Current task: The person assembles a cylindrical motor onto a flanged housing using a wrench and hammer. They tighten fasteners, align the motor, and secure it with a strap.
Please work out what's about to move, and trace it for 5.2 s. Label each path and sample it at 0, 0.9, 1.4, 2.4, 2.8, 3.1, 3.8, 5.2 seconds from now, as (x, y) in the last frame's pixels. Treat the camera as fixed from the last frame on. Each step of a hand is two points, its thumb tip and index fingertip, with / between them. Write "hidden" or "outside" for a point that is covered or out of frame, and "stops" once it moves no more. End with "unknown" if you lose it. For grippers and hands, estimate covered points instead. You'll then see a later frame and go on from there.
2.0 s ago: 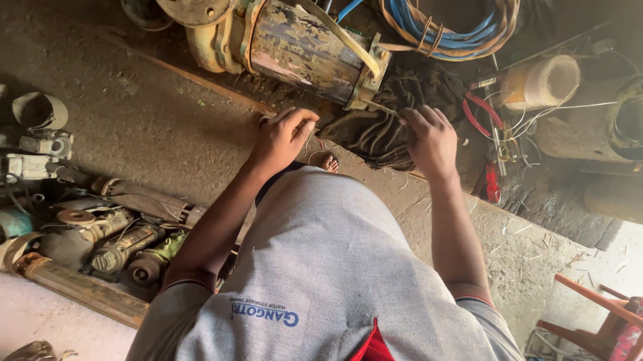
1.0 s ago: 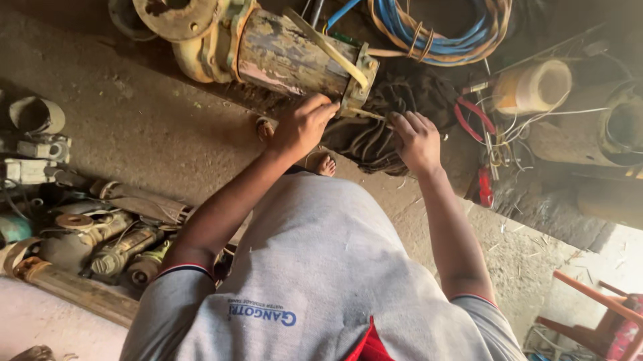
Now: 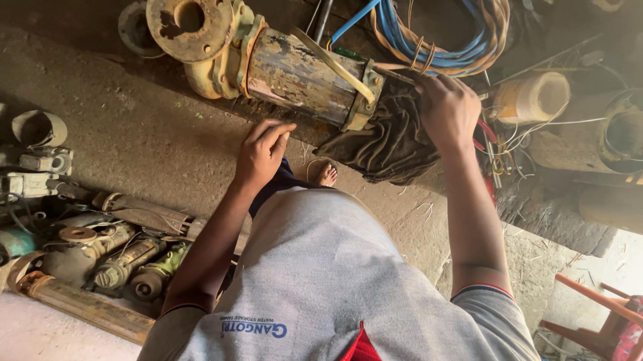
red-tipped hammer with metal handle: (488, 135) (488, 135) (488, 135) (488, 135) (488, 135) (488, 135) (488, 135) (595, 185)
long thin metal bolt: (404, 79) (419, 85) (376, 140) (381, 142) (401, 152) (400, 149) (401, 142) (417, 147)
left hand: (288, 134)/(292, 126) (283, 124)/(288, 117) (294, 140)/(298, 134) (356, 139)/(363, 130) (356, 137)/(363, 130) (353, 134)/(351, 121) (361, 133)/(370, 124) (405, 142)/(411, 139)
right hand: (420, 88)/(419, 80) (429, 92)/(432, 90) (389, 149)/(388, 140) (404, 153)/(398, 135) (506, 132)/(479, 95) (506, 141)/(470, 124) (491, 154)/(500, 151) (596, 156)/(602, 151)

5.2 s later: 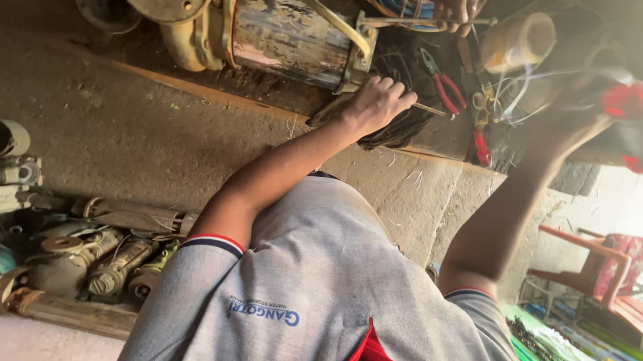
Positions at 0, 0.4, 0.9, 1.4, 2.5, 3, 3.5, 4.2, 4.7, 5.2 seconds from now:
red-tipped hammer with metal handle: (613, 115) (501, 137) (452, 141) (492, 152) (449, 142) (502, 154) (452, 137) (459, 136) (484, 158) (466, 130)
long thin metal bolt: (416, 104) (420, 100) (415, 101) (412, 96) (410, 101) (409, 94) stops
left hand: (404, 100)/(410, 96) (401, 96)/(416, 90) (397, 94)/(411, 88) (395, 92)/(406, 87) stops
right hand: (606, 91)/(612, 85) (471, 162)/(466, 147) (444, 165)/(438, 148) (467, 171)/(459, 162) (442, 169)/(434, 155) (476, 165)/(460, 168) (441, 164)/(428, 164) (447, 164)/(436, 165) (464, 169)/(452, 173) (456, 164)/(446, 171)

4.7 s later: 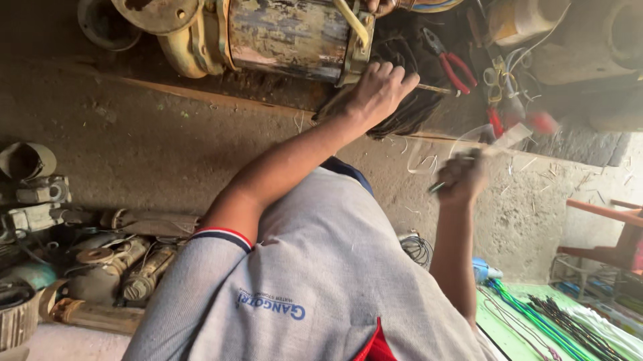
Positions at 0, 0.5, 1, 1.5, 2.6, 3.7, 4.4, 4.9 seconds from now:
red-tipped hammer with metal handle: (502, 142) (480, 116) (477, 123) (462, 76) (454, 74) stops
long thin metal bolt: (417, 86) (413, 87) (413, 82) (401, 88) (318, 87) (315, 85) (313, 81) (327, 82)
left hand: (400, 89)/(410, 83) (398, 88)/(407, 83) (400, 83)/(407, 73) (341, 76)/(343, 66) (282, 72)/(287, 80) (278, 70)/(283, 77) (303, 79)/(291, 77) (315, 74)/(317, 64)
right hand: (481, 155)/(469, 161) (472, 151)/(463, 159) (470, 151)/(450, 160) (450, 99)/(456, 101) (376, 96)/(382, 90) (376, 91)/(380, 86) (371, 86)/(374, 85) (376, 81)/(379, 92)

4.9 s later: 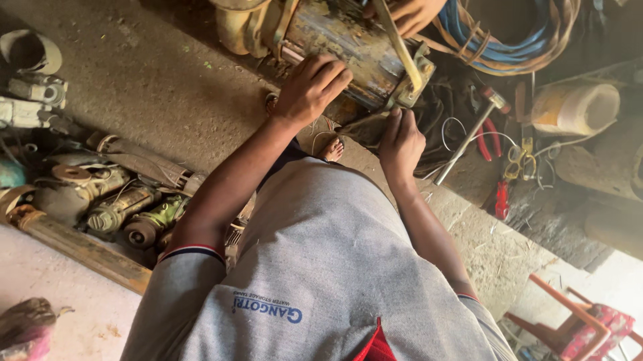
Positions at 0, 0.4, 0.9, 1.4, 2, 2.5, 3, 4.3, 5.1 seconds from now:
red-tipped hammer with metal handle: (473, 132) (473, 132) (468, 117) (572, 161) (382, 144) (440, 164) (410, 144) (434, 136) (446, 119)
right hand: (396, 108)/(395, 119) (409, 122)/(404, 123) (471, 106)/(485, 109) (535, 132)/(538, 118) (388, 155)/(403, 131) (422, 163)/(439, 154) (405, 156)/(418, 142) (425, 146)/(448, 132) (410, 131)/(420, 118)

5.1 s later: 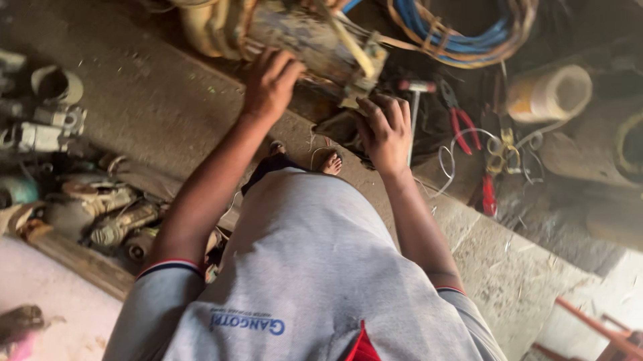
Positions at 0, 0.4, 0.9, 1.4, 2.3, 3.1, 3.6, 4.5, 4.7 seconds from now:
rusty cylindrical pump motor with flanged housing: (281, 38) (287, 47) (284, 45) (285, 36) (254, 13) stops
red-tipped hammer with metal handle: (414, 114) (414, 114) (414, 114) (414, 114) (414, 109) (363, 144) (359, 141) (397, 114) (394, 106)
left hand: (297, 69)/(297, 69) (239, 57)/(234, 39) (233, 60)/(232, 41) (238, 62)/(235, 42) (196, 38)/(197, 36) (265, 56)/(266, 49) (267, 56)/(265, 52) (177, 37)/(178, 37) (155, 23)/(156, 16)
right hand: (360, 115)/(366, 100) (349, 105)/(351, 96) (353, 107)/(354, 100) (361, 110)/(357, 101) (409, 124)/(417, 118) (356, 163)/(374, 145) (352, 163)/(371, 146) (414, 116)/(423, 102) (436, 95)/(436, 75)

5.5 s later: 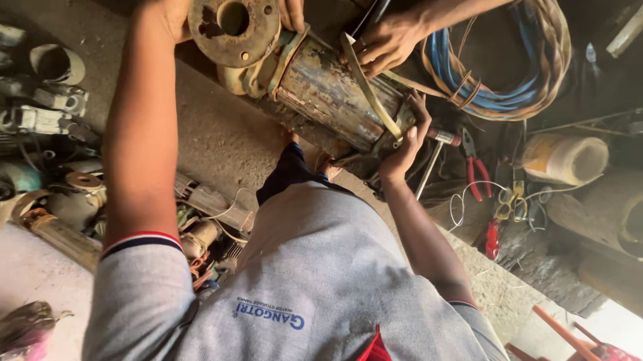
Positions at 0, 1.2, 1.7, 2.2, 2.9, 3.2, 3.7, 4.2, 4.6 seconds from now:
rusty cylindrical pump motor with flanged housing: (306, 75) (299, 61) (304, 64) (287, 61) (271, 42) (263, 38) (257, 35) (282, 58) (301, 83)
long thin metal bolt: hidden hidden hidden hidden hidden hidden hidden outside (166, 94)
left hand: outside (192, 26)/(196, 15) (195, 58)/(191, 49) outside outside outside unknown
right hand: (411, 129)/(411, 99) (427, 114)/(427, 94) (432, 118)/(429, 104) (424, 128)/(417, 116) (418, 124)/(413, 111) (415, 121)/(408, 111) (415, 120)/(409, 109) (424, 145)/(421, 127) (396, 170)/(401, 157)

